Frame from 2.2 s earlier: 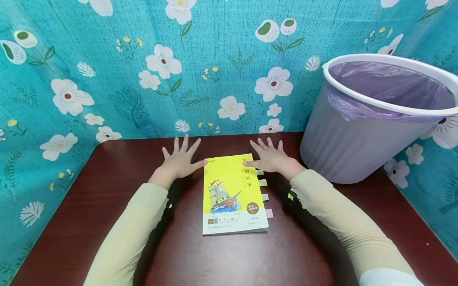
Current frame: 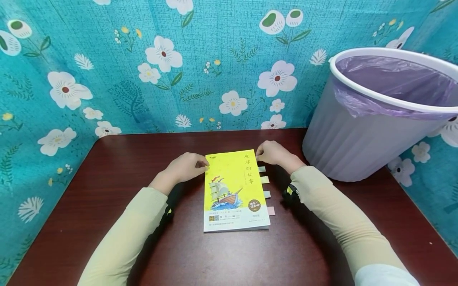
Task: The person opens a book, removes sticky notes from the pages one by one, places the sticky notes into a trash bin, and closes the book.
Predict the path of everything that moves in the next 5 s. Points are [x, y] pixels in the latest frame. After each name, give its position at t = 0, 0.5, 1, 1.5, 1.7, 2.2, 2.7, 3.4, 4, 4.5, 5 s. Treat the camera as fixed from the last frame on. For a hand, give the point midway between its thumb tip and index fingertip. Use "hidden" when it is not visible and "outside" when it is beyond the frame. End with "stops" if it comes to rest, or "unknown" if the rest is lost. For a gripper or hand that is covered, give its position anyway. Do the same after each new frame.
yellow paperback book: [235, 190] [234, 188] [234, 187] [234, 187] [233, 187] [234, 188] [234, 187] [234, 187] [231, 188] [222, 187] [210, 188]
left hand: [212, 168] [214, 167] [224, 166] [254, 175] [264, 181] [265, 186] [264, 185] [248, 178] [225, 173] [195, 173] [169, 191]
right hand: [260, 160] [258, 155] [257, 153] [256, 149] [256, 149] [255, 148] [256, 150] [257, 153] [258, 169] [257, 169] [260, 166]

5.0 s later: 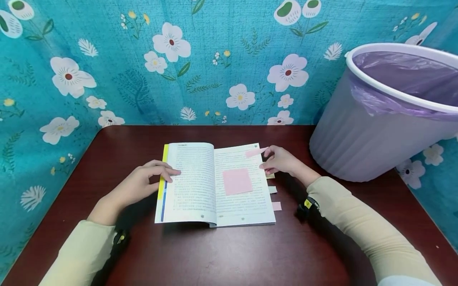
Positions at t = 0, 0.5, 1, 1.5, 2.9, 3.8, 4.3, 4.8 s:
left hand: [174, 186] [178, 188] [181, 189] [181, 190] [222, 183] [222, 188] unknown
right hand: [266, 163] [263, 161] [262, 165] [262, 167] [265, 174] [255, 189] [258, 187] [262, 183]

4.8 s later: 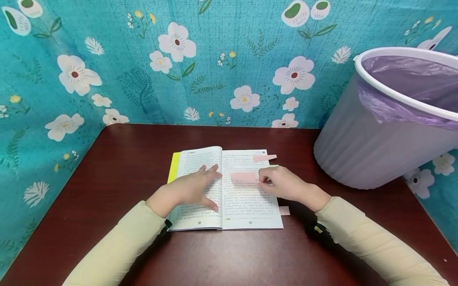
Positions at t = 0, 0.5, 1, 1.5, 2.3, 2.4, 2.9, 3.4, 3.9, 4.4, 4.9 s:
square pink sticky note: [245, 179] [246, 179] [247, 176] [251, 173] [257, 167] [257, 167] [259, 166] [258, 165] [262, 155] [270, 138] [288, 114]
right hand: [265, 187] [266, 186] [267, 186] [269, 185] [272, 182] [272, 181] [275, 181] [275, 181] [281, 167] [294, 145] [316, 125]

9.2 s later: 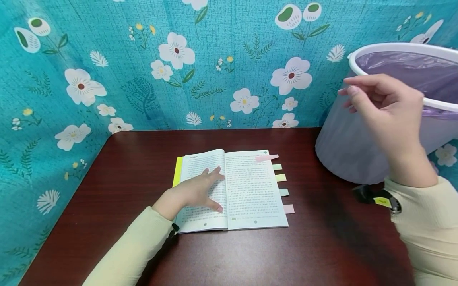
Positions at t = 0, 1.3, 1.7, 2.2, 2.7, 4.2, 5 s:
right hand: [352, 83] [280, 140] [277, 149] [274, 154] [275, 157] [285, 159] [289, 154]

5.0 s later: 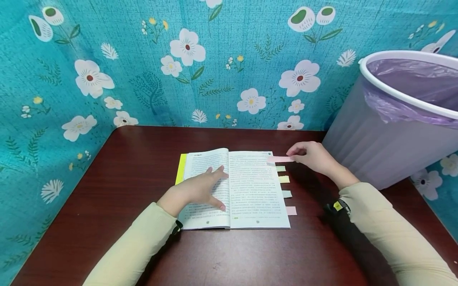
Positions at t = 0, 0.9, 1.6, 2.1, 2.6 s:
narrow pink sticky tab: [281, 159] [294, 151] [304, 141] [313, 131] [332, 113]
right hand: [294, 156] [310, 149] [324, 140] [336, 131] [359, 117]

